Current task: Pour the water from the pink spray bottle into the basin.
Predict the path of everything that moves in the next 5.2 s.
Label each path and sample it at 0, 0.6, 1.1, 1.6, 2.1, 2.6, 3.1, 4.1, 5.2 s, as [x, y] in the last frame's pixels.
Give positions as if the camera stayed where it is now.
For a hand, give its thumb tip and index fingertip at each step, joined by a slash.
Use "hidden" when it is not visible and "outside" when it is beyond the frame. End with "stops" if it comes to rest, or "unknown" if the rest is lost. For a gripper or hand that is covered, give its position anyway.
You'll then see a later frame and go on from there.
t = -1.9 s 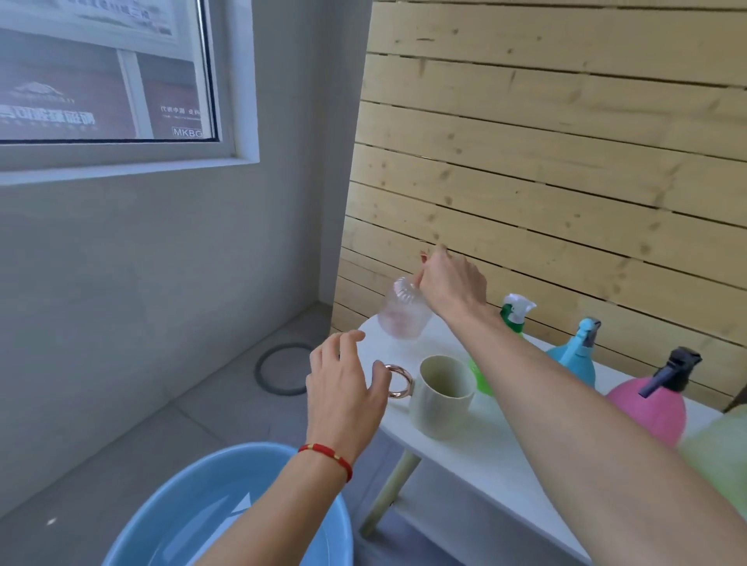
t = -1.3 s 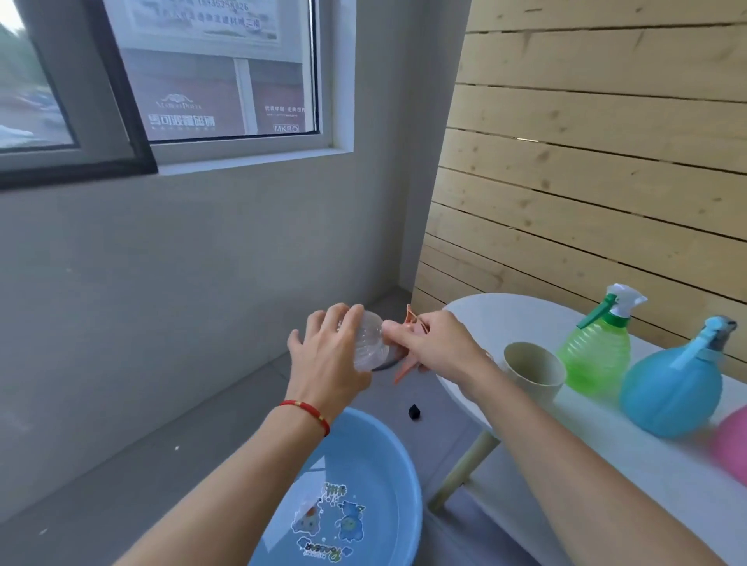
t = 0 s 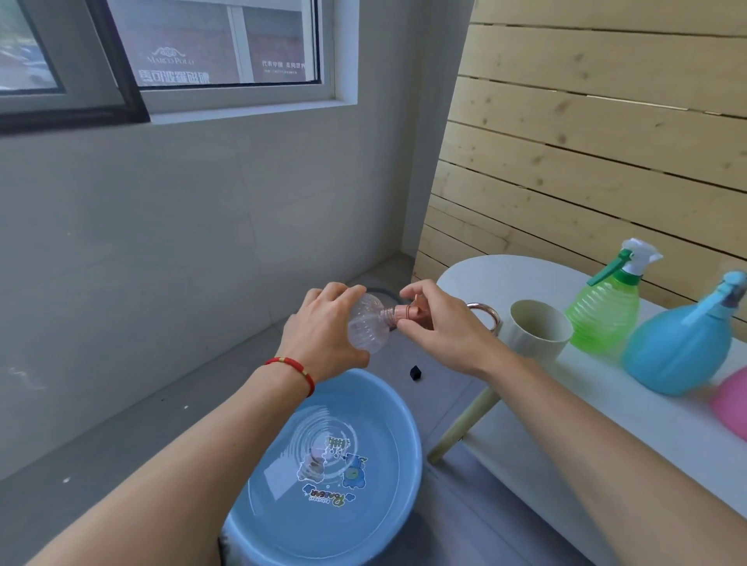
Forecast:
clear pink ribbed spray bottle: [365, 323] [433, 381] [448, 389] [446, 391] [429, 380] [354, 365] [281, 383] [254, 435] [299, 396]
salmon pink trigger spray head with tube: [410, 314] [623, 391] [737, 432] [717, 443] [710, 447] [702, 452] [702, 452] hidden hidden
cream mug with metal ring handle: [536, 333] [536, 333] [536, 333] [536, 333] [536, 333] [536, 333] [348, 323] [343, 447] [349, 354]
left hand: [368, 351]/[362, 285] [458, 406]/[437, 341] [477, 413]/[450, 348] [473, 411]/[446, 349] [452, 400]/[431, 340] [373, 386]/[351, 339] [299, 395]/[277, 363] [271, 438]/[258, 394] [302, 418]/[298, 365]
right hand: [397, 320]/[402, 297] [591, 405]/[587, 373] [702, 431]/[704, 407] [680, 423]/[709, 433] [604, 382]/[600, 391] [447, 302]/[442, 316] [372, 342]/[357, 372] [355, 471]/[347, 471] [363, 335]/[402, 352]

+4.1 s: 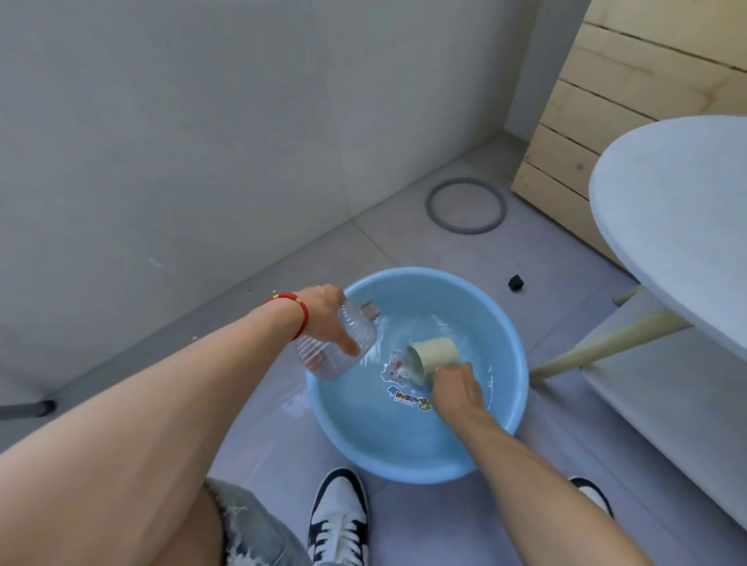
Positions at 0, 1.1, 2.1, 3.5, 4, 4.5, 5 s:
clear pink ribbed spray bottle: [341, 341] [393, 308] [383, 325] [383, 326] [391, 321] [393, 319] [366, 318]
cream mug with metal ring handle: [432, 358] [471, 261] [461, 256] [461, 236] [463, 225] [455, 209] [445, 270]
left hand: [361, 349]/[344, 298] [400, 336]/[391, 270] [392, 343]/[391, 285] [394, 340]/[393, 287] [402, 331]/[400, 279] [406, 329]/[399, 279] [382, 332]/[375, 290]
right hand: [446, 385]/[436, 382] [498, 237]/[565, 268] [485, 236]/[547, 269] [465, 224]/[515, 249] [465, 226]/[516, 245] [460, 225]/[515, 240] [450, 263]/[479, 265]

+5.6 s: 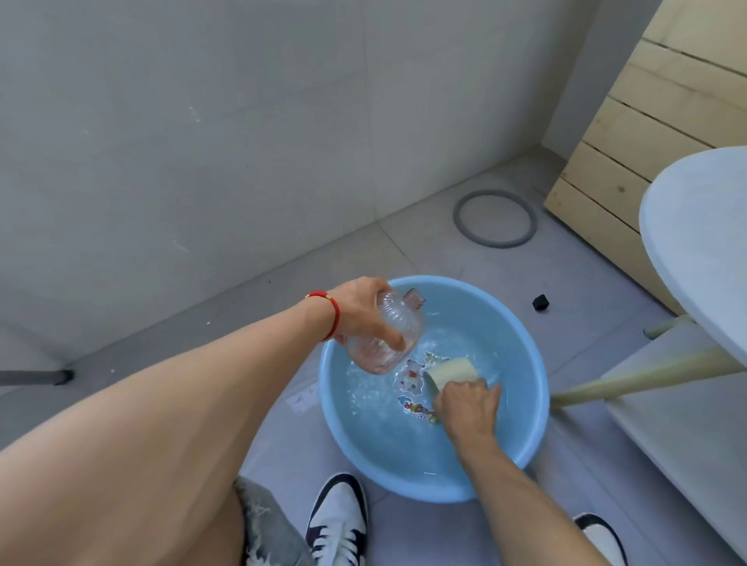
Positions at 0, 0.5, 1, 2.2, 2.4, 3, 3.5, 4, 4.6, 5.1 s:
cream mug with metal ring handle: [451, 376] [436, 372] [489, 268] [476, 252] [476, 246] [480, 240] [476, 233] [462, 225] [472, 264] [480, 377]
left hand: [405, 344]/[395, 296] [396, 340]/[388, 282] [407, 348]/[409, 279] [414, 352]/[417, 287] [412, 353]/[417, 290] [413, 356]/[416, 294] [412, 359]/[415, 297] [411, 358]/[414, 298] [408, 349]/[403, 288] [417, 333]/[403, 285]
right hand: [451, 402]/[450, 427] [457, 370]/[466, 392] [518, 245]/[581, 271] [505, 238]/[565, 269] [502, 232]/[565, 266] [502, 234]/[558, 262] [490, 240]/[536, 262] [477, 242]/[528, 259] [490, 260]/[525, 278] [478, 401]/[480, 410]

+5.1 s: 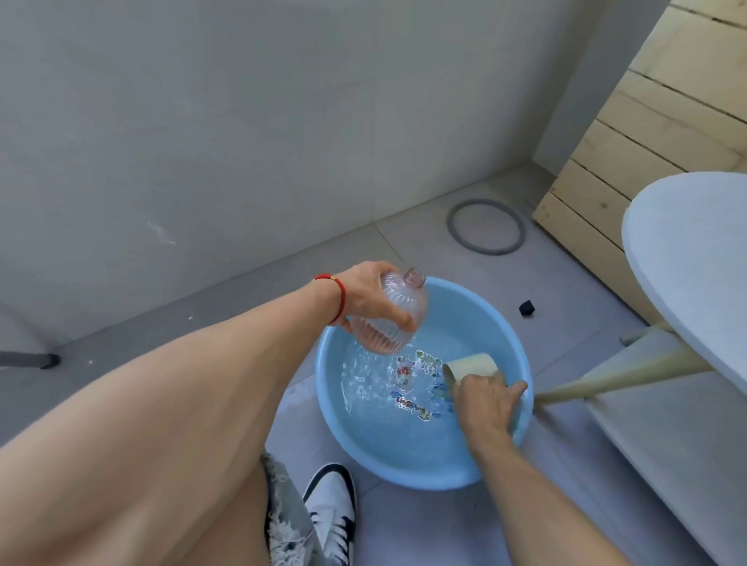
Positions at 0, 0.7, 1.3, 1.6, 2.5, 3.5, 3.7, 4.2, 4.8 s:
clear pink ribbed spray bottle: [390, 312] [381, 311] [395, 313] [397, 315] [400, 323] [400, 323] [398, 321] [380, 309] [380, 304]
cream mug with metal ring handle: [469, 373] [442, 347] [473, 253] [477, 246] [478, 246] [479, 235] [480, 241] [475, 252] [468, 281]
left hand: [416, 326]/[403, 281] [409, 334]/[392, 278] [418, 340]/[411, 275] [420, 339]/[410, 278] [421, 345]/[416, 284] [422, 345]/[421, 288] [419, 343]/[418, 287] [402, 328]/[396, 273] [405, 323]/[400, 264]
right hand: [467, 396]/[468, 405] [460, 333]/[479, 357] [500, 246]/[554, 263] [501, 237]/[555, 265] [494, 239]/[538, 267] [492, 245]/[536, 272] [493, 238]/[535, 262] [494, 278]/[529, 290] [491, 277]/[502, 293]

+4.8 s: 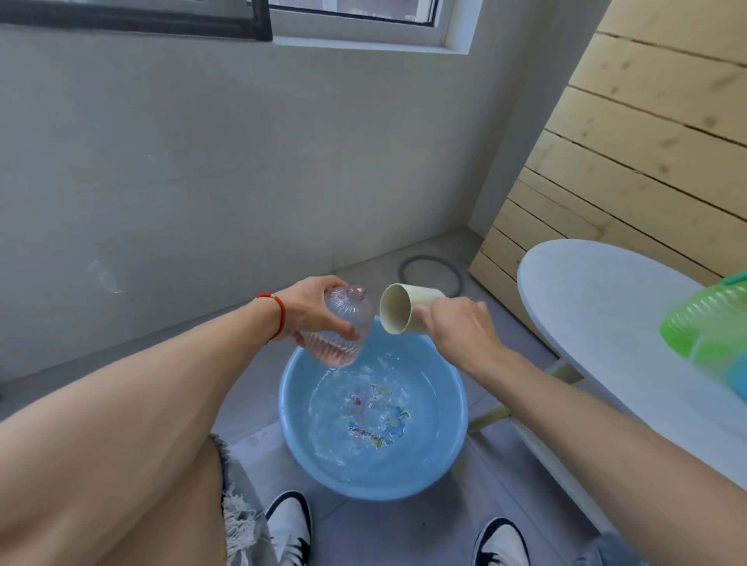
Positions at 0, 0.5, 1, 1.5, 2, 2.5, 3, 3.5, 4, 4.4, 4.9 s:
clear pink ribbed spray bottle: [341, 326] [345, 324] [404, 316] [439, 321] [486, 337] [500, 347] [523, 356] [495, 349] [471, 342] [463, 332] [443, 324]
salmon pink trigger spray head with tube: hidden outside outside outside outside outside outside outside [626, 269] [515, 290] [486, 286]
cream mug with metal ring handle: [409, 309] [407, 344] [567, 290] [612, 310] [617, 304] stops
left hand: [360, 338]/[357, 296] [368, 335]/[361, 290] [429, 326]/[419, 284] [464, 335]/[453, 291] [509, 355]/[504, 306] [521, 364]/[522, 312] [553, 380]/[544, 320] [524, 370]/[516, 311] [493, 357]/[490, 305] [484, 347]/[481, 293] [464, 337]/[459, 285]
right hand: [425, 306]/[434, 318] [431, 331]/[443, 360] [628, 295]/[602, 323] [674, 325]/[647, 361] outside outside outside [739, 370]/outside [618, 287]/[604, 261] [518, 300]/[510, 291] [492, 294]/[488, 291]

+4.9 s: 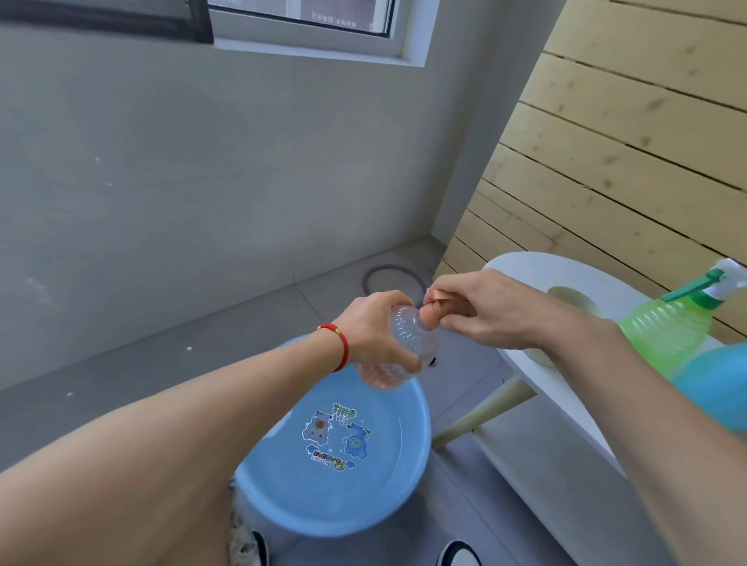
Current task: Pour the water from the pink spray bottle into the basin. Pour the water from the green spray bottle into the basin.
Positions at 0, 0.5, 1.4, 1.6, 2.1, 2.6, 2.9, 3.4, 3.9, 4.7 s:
clear pink ribbed spray bottle: [399, 347] [400, 343] [398, 337] [395, 337] [395, 327] [401, 323] [491, 269] [597, 256] [600, 301] [629, 299]
salmon pink trigger spray head with tube: [440, 310] [440, 297] [439, 297] [438, 297] [438, 293] [427, 258] [524, 189] [648, 195] [642, 255] [680, 253]
left hand: [421, 361]/[415, 305] [420, 359]/[411, 303] [420, 355]/[411, 297] [417, 353]/[407, 295] [410, 345]/[400, 288] [429, 318]/[404, 286] [518, 267]/[486, 230] [650, 253]/[591, 217] [623, 305]/[606, 270] [544, 269]/[560, 253]
right hand: [447, 317]/[444, 313] [417, 304]/[437, 312] [409, 309]/[437, 308] [414, 306]/[444, 313] [412, 298]/[425, 313] [512, 270]/[488, 299] [613, 324]/[596, 344] [708, 356]/[694, 375] [714, 370]/[701, 388] outside

